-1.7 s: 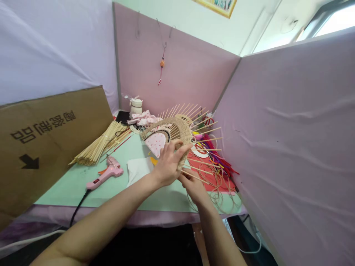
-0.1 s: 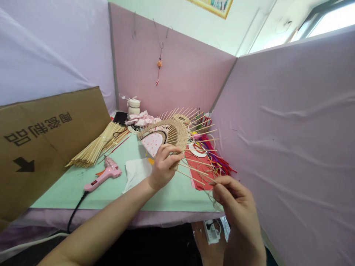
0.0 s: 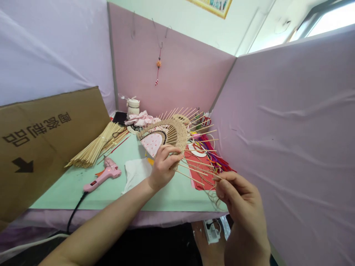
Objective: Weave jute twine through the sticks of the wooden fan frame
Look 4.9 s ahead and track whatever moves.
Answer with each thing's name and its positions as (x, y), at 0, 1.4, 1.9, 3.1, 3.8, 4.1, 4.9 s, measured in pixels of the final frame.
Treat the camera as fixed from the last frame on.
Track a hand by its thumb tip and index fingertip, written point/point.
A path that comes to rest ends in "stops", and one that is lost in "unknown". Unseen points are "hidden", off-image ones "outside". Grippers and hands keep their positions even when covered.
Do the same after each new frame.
jute twine strand: (215, 182) (177, 184) (191, 162) (194, 165) (203, 190) (209, 179) (189, 157)
left hand: (179, 158)/(184, 157) (176, 155)/(181, 151) (174, 161)/(179, 158) (174, 173)/(176, 170) (175, 175)/(177, 172) (175, 176)/(176, 172) (178, 181)/(185, 177)
right hand: (218, 180)/(215, 182) (179, 189)/(179, 199) (191, 159)/(189, 163) (195, 165)/(195, 168) (204, 194)/(201, 193) (209, 186)/(209, 183) (190, 155)/(189, 160)

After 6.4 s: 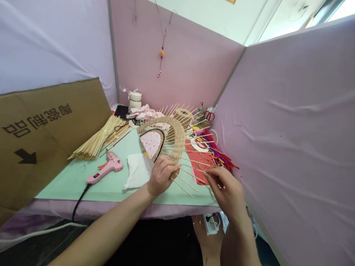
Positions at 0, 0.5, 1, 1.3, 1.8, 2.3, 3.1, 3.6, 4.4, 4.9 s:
jute twine strand: (205, 172) (200, 155) (188, 147) (194, 149) (211, 176) (209, 178) (214, 175) (213, 169) (190, 151) (186, 146)
left hand: (179, 167)/(179, 170) (179, 169)/(178, 168) (181, 172)/(177, 167) (178, 170)/(176, 169) (178, 171)/(176, 169) (178, 171)/(176, 169) (179, 172)/(176, 169) (178, 171)/(176, 173) (177, 176)/(181, 182) (174, 179)/(179, 182)
right hand: (206, 175)/(206, 176) (201, 155)/(200, 158) (188, 145)/(187, 149) (194, 149)/(193, 152) (211, 178)/(212, 179) (209, 181)/(210, 181) (215, 178)/(215, 180) (214, 172)/(215, 173) (189, 151)/(190, 156) (187, 146)/(185, 148)

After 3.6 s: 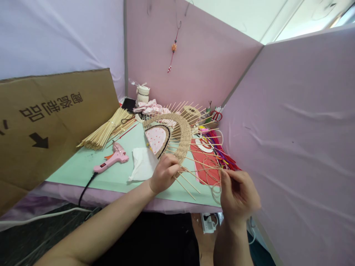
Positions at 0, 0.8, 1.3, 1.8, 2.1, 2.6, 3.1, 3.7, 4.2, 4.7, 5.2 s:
woven wooden stick fan frame: (176, 134) (177, 135) (176, 136) (172, 137) (171, 138) (170, 139) (171, 141) (172, 140) (172, 141) (171, 141) (173, 145)
jute twine strand: (221, 169) (196, 149) (192, 143) (188, 148) (186, 149) (188, 152) (195, 163) (193, 161) (202, 179) (200, 156) (193, 154)
left hand: (184, 168)/(181, 170) (182, 173)/(185, 179) (179, 175)/(183, 179) (171, 161)/(172, 151) (174, 162)/(175, 148) (176, 165)/(176, 148) (177, 166)/(176, 150) (182, 168)/(177, 150) (176, 168)/(176, 154) (175, 169)/(174, 154) (175, 165)/(172, 155)
right hand: (222, 173)/(222, 174) (196, 149)/(195, 154) (194, 144)/(191, 146) (189, 147)/(187, 150) (186, 147)/(184, 150) (189, 151)/(188, 154) (196, 164)/(194, 165) (198, 165)/(193, 162) (206, 177)/(205, 181) (198, 155)/(199, 159) unknown

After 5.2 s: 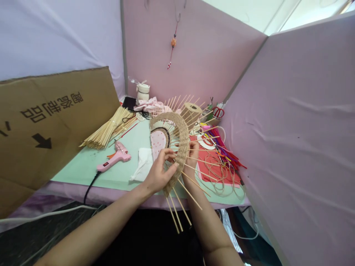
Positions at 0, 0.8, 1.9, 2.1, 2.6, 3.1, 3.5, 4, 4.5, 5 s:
woven wooden stick fan frame: (175, 143) (163, 143) (171, 145) (171, 145) (172, 143) (170, 142) (171, 139) (169, 142) stops
jute twine strand: (195, 151) (181, 146) (210, 172) (211, 158) (187, 138) (185, 134) (184, 132) (179, 131) (178, 133) (181, 135)
left hand: (177, 163)/(174, 152) (173, 166)/(170, 159) (175, 168)/(171, 162) (174, 168)/(171, 162) (176, 164)/(176, 156) (175, 158)/(176, 151) (173, 153)/(171, 145) (173, 136)/(173, 127) (168, 143)/(170, 131) (178, 146)/(173, 134)

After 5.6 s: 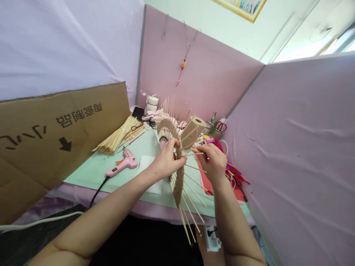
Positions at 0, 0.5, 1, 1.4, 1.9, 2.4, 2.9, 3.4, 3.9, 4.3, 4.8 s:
jute twine strand: (194, 149) (206, 139) (190, 140) (186, 143) (187, 138) (196, 137) (202, 118) (188, 135) (183, 136) (192, 127) (201, 119)
left hand: (185, 158)/(179, 149) (186, 158)/(181, 149) (186, 159)/(181, 149) (182, 149)/(178, 150) (186, 145)/(177, 149) (186, 148)/(177, 150) (187, 148)/(177, 150) (187, 149)/(177, 151) (181, 138)/(174, 142) (182, 141)/(174, 139) (185, 143)/(177, 140)
right hand: (195, 151)/(195, 151) (213, 144)/(207, 142) (187, 138)/(189, 143) (182, 142)/(183, 146) (188, 136)/(188, 142) (194, 135)/(195, 138) (208, 117)/(206, 120) (186, 134)/(187, 137) (180, 135)/(182, 138) (191, 126)/(192, 130) (201, 117)/(203, 121)

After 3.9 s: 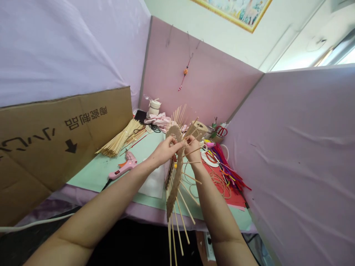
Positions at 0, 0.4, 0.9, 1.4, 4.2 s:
jute twine strand: (186, 140) (195, 132) (204, 124) (203, 119) hidden
left hand: (184, 143)/(177, 146) (185, 145)/(177, 143) (188, 148)/(179, 144) (189, 148)/(180, 144) (181, 135)/(178, 131)
right hand: (183, 139)/(184, 142) (194, 131)/(194, 134) (204, 123)/(205, 127) (205, 118)/(203, 120) unknown

